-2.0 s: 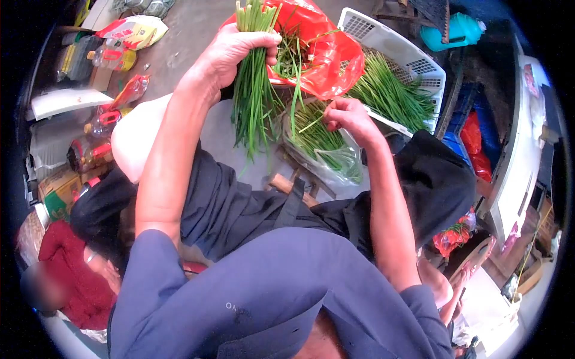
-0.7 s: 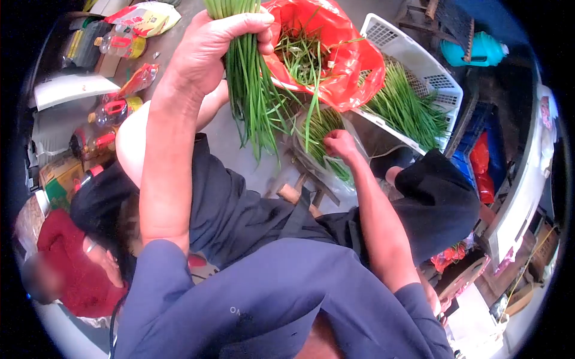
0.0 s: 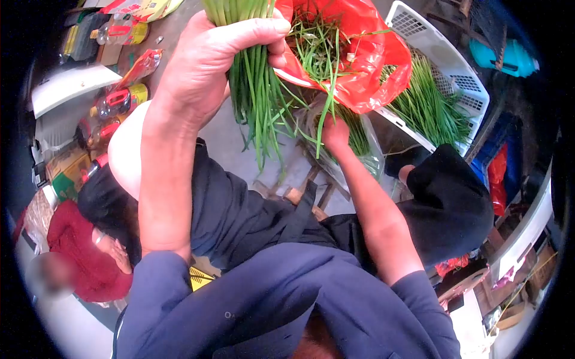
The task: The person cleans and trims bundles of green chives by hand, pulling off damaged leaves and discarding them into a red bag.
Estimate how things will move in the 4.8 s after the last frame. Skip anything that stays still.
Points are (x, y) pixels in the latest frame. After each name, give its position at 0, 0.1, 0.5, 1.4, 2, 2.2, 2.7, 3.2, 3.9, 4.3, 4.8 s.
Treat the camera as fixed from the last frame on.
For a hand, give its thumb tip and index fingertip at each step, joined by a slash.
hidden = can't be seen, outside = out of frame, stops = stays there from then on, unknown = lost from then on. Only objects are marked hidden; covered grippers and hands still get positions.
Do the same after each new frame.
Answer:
bundle of green chives: (254, 72) (256, 73) (255, 97) (318, 147) (311, 135) (310, 134) (304, 130) (302, 131) (300, 133) (300, 128) (294, 126)
single chive stalk: hidden hidden (338, 133) (353, 139) (343, 133) (340, 131) (335, 125) (335, 121) (333, 123) (329, 118) (323, 119)
left hand: (289, 22)/(288, 23) (291, 24)/(289, 24) (296, 39)/(288, 43) (365, 137)/(368, 121) (360, 121)/(361, 103) (355, 117)/(354, 103) (350, 111)/(350, 104) (346, 110)/(348, 103) (350, 112)/(349, 98) (346, 108)/(343, 97) (339, 107)/(338, 94)
right hand: (323, 123)/(325, 121) (323, 125)/(327, 123) (341, 131)/(345, 128) (386, 97)/(379, 103) (367, 93)/(356, 99) (367, 91)/(356, 100) (369, 85)/(357, 94) (379, 81)/(366, 88) (382, 67)/(368, 71) (354, 75)/(344, 86) (389, 87)/(374, 101)

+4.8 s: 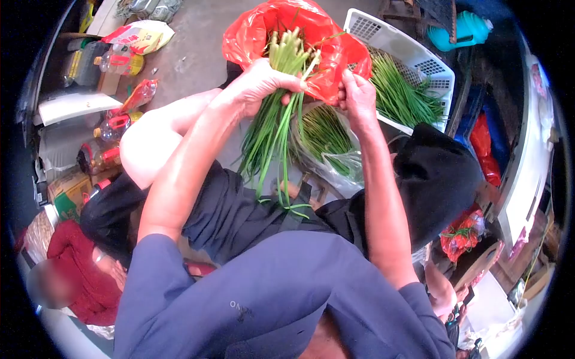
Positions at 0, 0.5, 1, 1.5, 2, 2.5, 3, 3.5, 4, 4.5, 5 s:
bundle of green chives: (273, 108) (255, 75) (247, 71) (252, 72) (265, 94) (290, 123) (287, 119) (290, 114) (286, 112) (277, 111) (276, 104)
single chive stalk: (295, 99) (270, 90) hidden hidden hidden hidden hidden hidden hidden hidden hidden
single chive stalk: hidden hidden hidden hidden (323, 133) (323, 110) (326, 113) (321, 111) (311, 110) (300, 109) (299, 97)
left hand: (305, 86)/(303, 78) (271, 44)/(277, 41) (246, 27)/(249, 26) (260, 34)/(263, 34) (292, 62)/(291, 61) (325, 106)/(328, 100) (321, 105)/(324, 96) (325, 95)/(324, 87) (321, 93)/(319, 86) (306, 91)/(305, 84) (302, 79)/(303, 77)
right hand: (347, 71)/(338, 86) (316, 138)/(317, 135) (313, 142)/(313, 138) (317, 145)/(319, 142) (323, 124)/(325, 124) (336, 88)/(329, 91) (336, 83)/(332, 89) (338, 76)/(329, 84) (325, 84)/(322, 88) (347, 72)/(343, 74) (335, 40)/(330, 47)

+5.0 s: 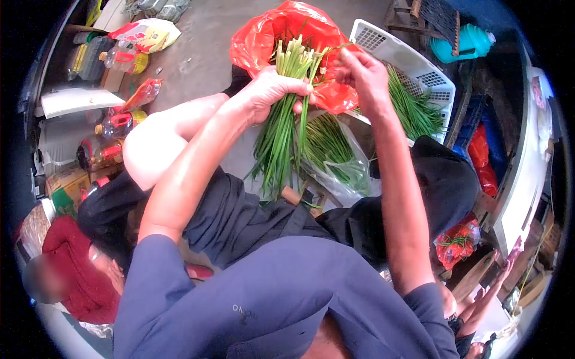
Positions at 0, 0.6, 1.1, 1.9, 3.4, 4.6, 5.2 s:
bundle of green chives: (283, 112) (286, 114) (289, 113) (287, 113) (290, 113) (254, 70) (269, 93)
left hand: (310, 88)/(311, 86) (316, 96)/(317, 89) (316, 95)/(318, 88) (320, 98)/(317, 90) (317, 98)/(315, 91) (264, 38)/(272, 37) (297, 65)/(295, 67)
right hand: (343, 51)/(337, 57) (318, 83)/(321, 88) (319, 82)/(321, 87) (342, 66)/(334, 71) (352, 73)/(348, 74) (303, 148)/(306, 143) (336, 125)/(333, 118)

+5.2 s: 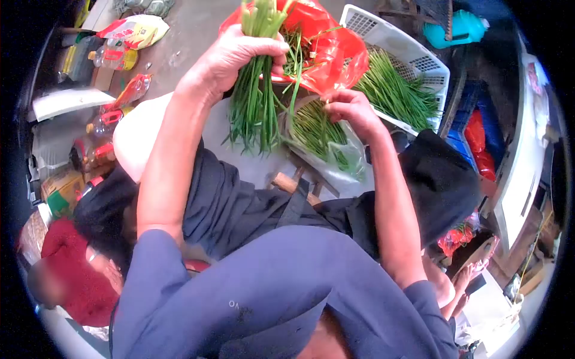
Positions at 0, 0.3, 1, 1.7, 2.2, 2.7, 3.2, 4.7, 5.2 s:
bundle of green chives: (257, 74) (285, 104) (288, 107) (283, 100) (281, 101) (285, 98) (291, 105) (296, 101) (303, 89)
single chive stalk: (322, 121) (327, 121) (317, 103) (314, 97) (310, 97) (309, 94) (313, 101) (312, 98) hidden
left hand: (285, 44)/(283, 47) (319, 93)/(322, 87) (322, 87)/(327, 77) (310, 70)/(310, 69) (295, 60)/(295, 60) (309, 70)/(306, 66) (319, 89)/(318, 84) (316, 79)/(323, 78) (311, 53)/(314, 50)
right hand: (328, 108)/(325, 101) (352, 86)/(346, 77) (346, 63)/(333, 70) (326, 70)/(318, 73) (321, 71)/(313, 75) (328, 65)/(321, 70) (334, 63)/(325, 78) (330, 64)/(319, 69) (298, 92)/(298, 64)

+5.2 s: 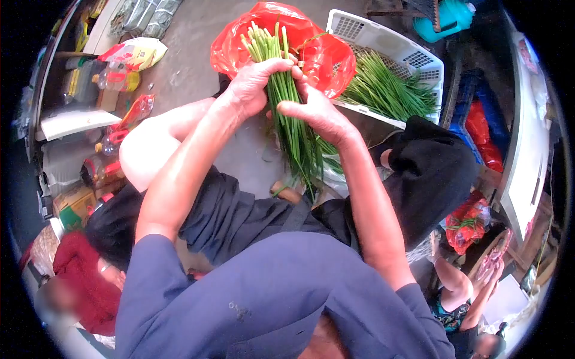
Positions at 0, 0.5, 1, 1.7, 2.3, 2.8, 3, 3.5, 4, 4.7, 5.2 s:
bundle of green chives: (286, 99) (320, 77) (407, 52) (389, 81) stops
single chive stalk: hidden hidden hidden hidden hidden hidden (320, 151) (325, 128) (314, 109) (287, 119) (273, 105)
left hand: (289, 63)/(294, 60) (308, 49)/(316, 49) (311, 50)/(316, 52) (294, 53)/(304, 50) (279, 43)/(289, 40) (278, 43)/(286, 42) (282, 46)/(288, 45) (327, 100)/(329, 104) (326, 104)/(323, 105) (308, 100)/(305, 104) (287, 87)/(288, 91)
right hand: (279, 102)/(282, 74) (314, 111)/(310, 99) (413, 74)/(410, 65) (365, 99)/(370, 107) (304, 151)/(307, 146) (304, 151)/(309, 148) (308, 133)/(315, 138) (343, 90)/(335, 100) (337, 81)/(330, 88) (328, 90)/(326, 92) (351, 46)/(346, 48)

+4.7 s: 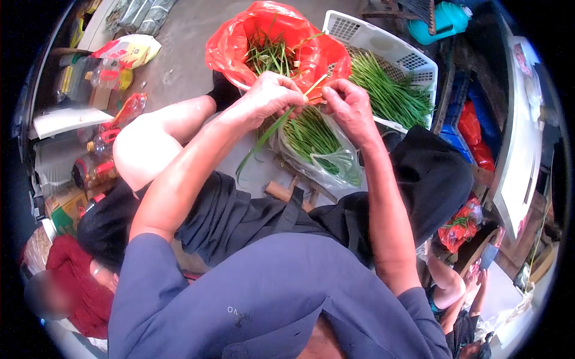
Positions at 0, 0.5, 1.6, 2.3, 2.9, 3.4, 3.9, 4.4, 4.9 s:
single chive stalk: (283, 118) (269, 105) (274, 122) (270, 118) (267, 115) (266, 113) (261, 113) (244, 78) (247, 78)
left hand: (305, 100)/(302, 104) (285, 86)/(284, 90) (290, 76)/(296, 84) (284, 78)/(292, 85) (281, 78)/(287, 85) (280, 82)/(286, 90) (273, 69)/(282, 76) (263, 47)/(265, 61) (264, 52)/(273, 48)
right hand: (325, 90)/(323, 92) (349, 47)/(343, 49) (296, 67)/(291, 75) (303, 54)/(300, 61) (302, 45)/(296, 53) (301, 52)/(298, 56) (301, 54)/(297, 51) (328, 67)/(328, 84) (303, 139)/(307, 137)

